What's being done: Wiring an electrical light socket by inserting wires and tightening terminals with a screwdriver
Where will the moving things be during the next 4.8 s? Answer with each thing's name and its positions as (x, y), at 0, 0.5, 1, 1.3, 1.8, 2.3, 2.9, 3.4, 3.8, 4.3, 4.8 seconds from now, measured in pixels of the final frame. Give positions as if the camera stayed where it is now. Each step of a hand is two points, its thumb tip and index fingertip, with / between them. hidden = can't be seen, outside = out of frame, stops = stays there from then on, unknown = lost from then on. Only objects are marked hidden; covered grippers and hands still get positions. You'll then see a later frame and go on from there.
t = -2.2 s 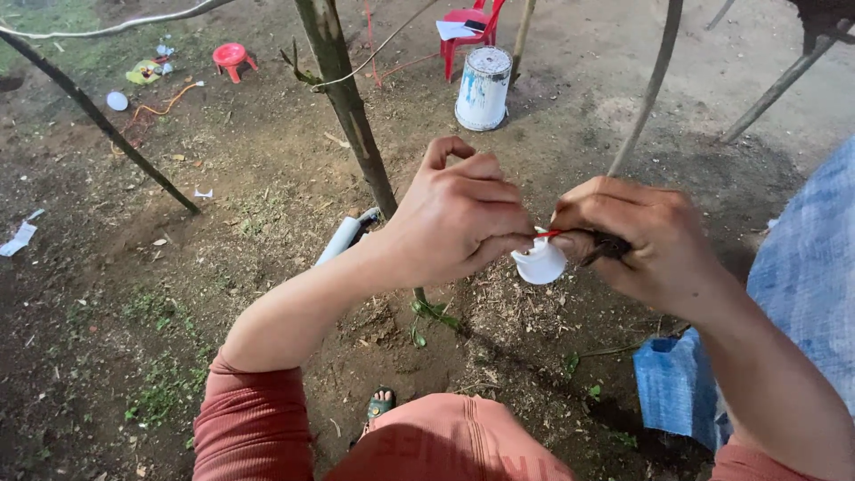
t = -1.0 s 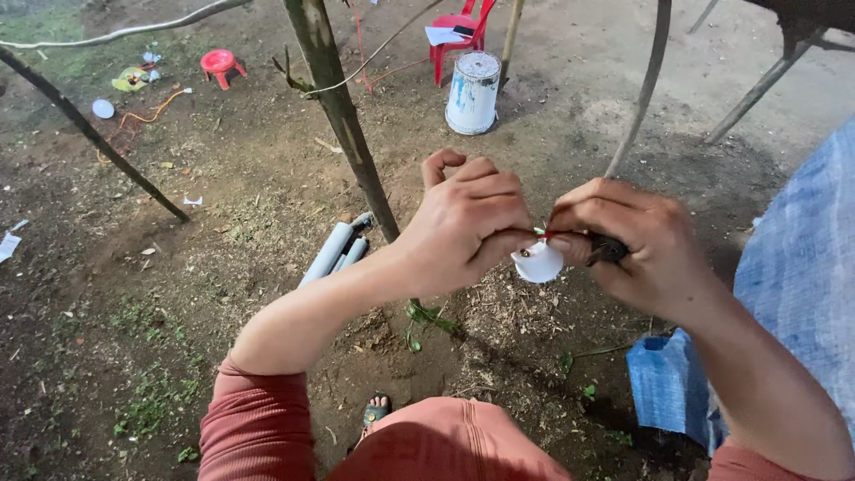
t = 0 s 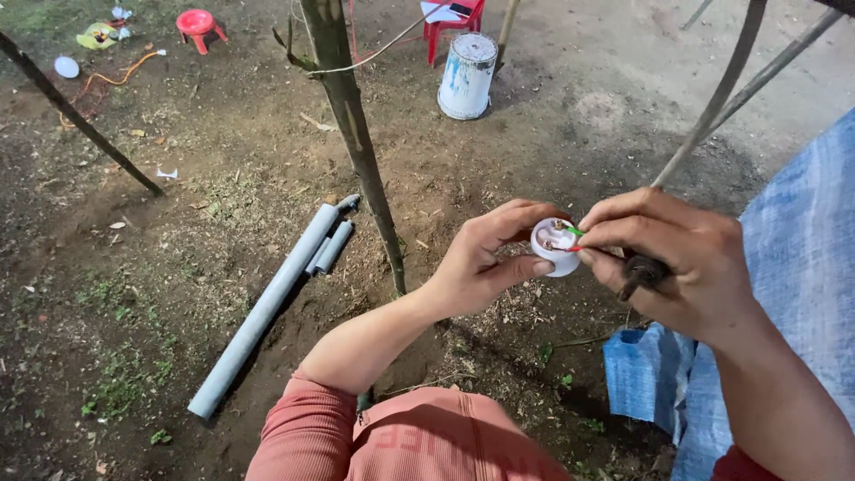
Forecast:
white light socket: (556, 246) (552, 233) (558, 236) (561, 238) (563, 238) (562, 240) (572, 248) (577, 243) (578, 235) stops
dark-handled screwdriver: (643, 271) (634, 262) (637, 268) (642, 272) (648, 274) (651, 273) (646, 295) (638, 295) (637, 286) stops
grey cable with red and green wires: (703, 127) (703, 109) (706, 109) (710, 112) (711, 113) (707, 114) (712, 116) (711, 121) (712, 116) (706, 119) (704, 118)
left hand: (554, 269)/(565, 218) (551, 256)/(560, 206) (559, 258)/(567, 209) (560, 260)/(569, 209) (564, 264)/(570, 212) (564, 268)/(565, 211) (567, 265)/(571, 218) (570, 262)/(575, 211) (575, 252)/(586, 207) (581, 259)/(595, 208) (577, 258)/(592, 209)
right hand: (585, 252)/(580, 244) (582, 241)/(575, 235) (587, 247)/(582, 241) (595, 257)/(589, 247) (591, 250)/(588, 245) (591, 253)/(588, 248) (610, 266)/(593, 251) (610, 262)/(597, 247) (610, 252)/(598, 245) (614, 258)/(604, 250) (609, 261)/(602, 256)

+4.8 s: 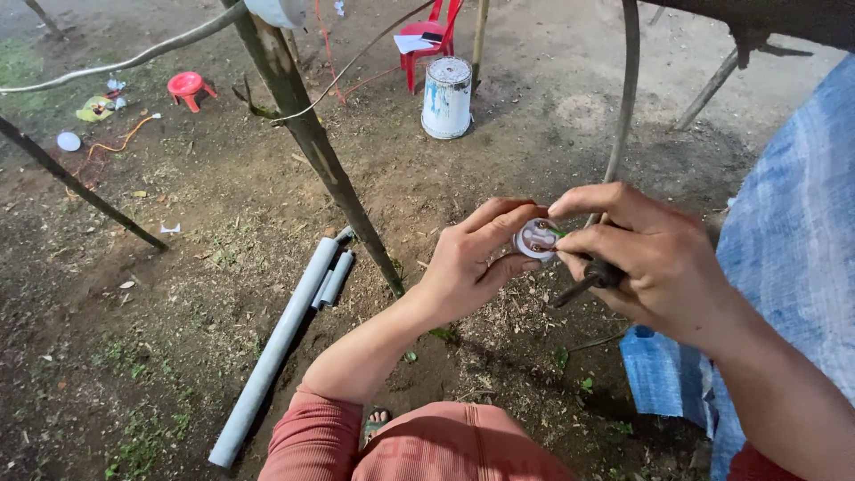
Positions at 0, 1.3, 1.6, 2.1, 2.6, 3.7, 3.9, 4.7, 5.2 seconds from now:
white light socket: (537, 239) (543, 238) (548, 233) (535, 231) (520, 226) (522, 229) (530, 231) (532, 227) (520, 219)
dark-handled screwdriver: (597, 274) (599, 280) (616, 284) (597, 285) (592, 279) (585, 291) (588, 297) (588, 297) (597, 293)
grey cable with red and green wires: (625, 115) (625, 118) (627, 116) (618, 123) (609, 117) (617, 128) (621, 128) (609, 120) (603, 116)
left hand: (537, 260)/(543, 212) (545, 261)/(548, 207) (550, 259)/(549, 201) (546, 257)/(536, 193) (525, 238)/(530, 192) (541, 262)/(531, 199) (543, 263)/(533, 200) (540, 271)/(540, 190) (541, 237)/(530, 187)
right hand: (565, 258)/(558, 255) (566, 257)/(557, 247) (595, 260)/(562, 245) (576, 269)/(552, 248) (552, 250)/(547, 226) (558, 253)/(558, 236) (555, 256)/(566, 241) (558, 259)/(559, 255) (555, 271)/(558, 238)

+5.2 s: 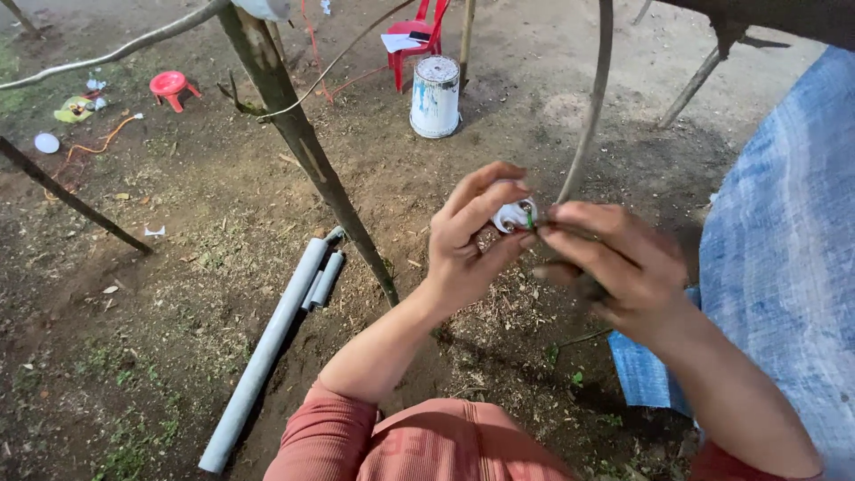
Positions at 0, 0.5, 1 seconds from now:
white light socket: (514, 215) (503, 195) (505, 194)
dark-handled screwdriver: (590, 287) (593, 270) (584, 255)
grey cable with red and green wires: (594, 112) (579, 118) (576, 118)
left hand: (535, 233)/(524, 183) (532, 218)/(531, 190) (521, 214)/(530, 186)
right hand: (549, 266)/(552, 234) (584, 279)/(587, 238) (587, 263)/(589, 223)

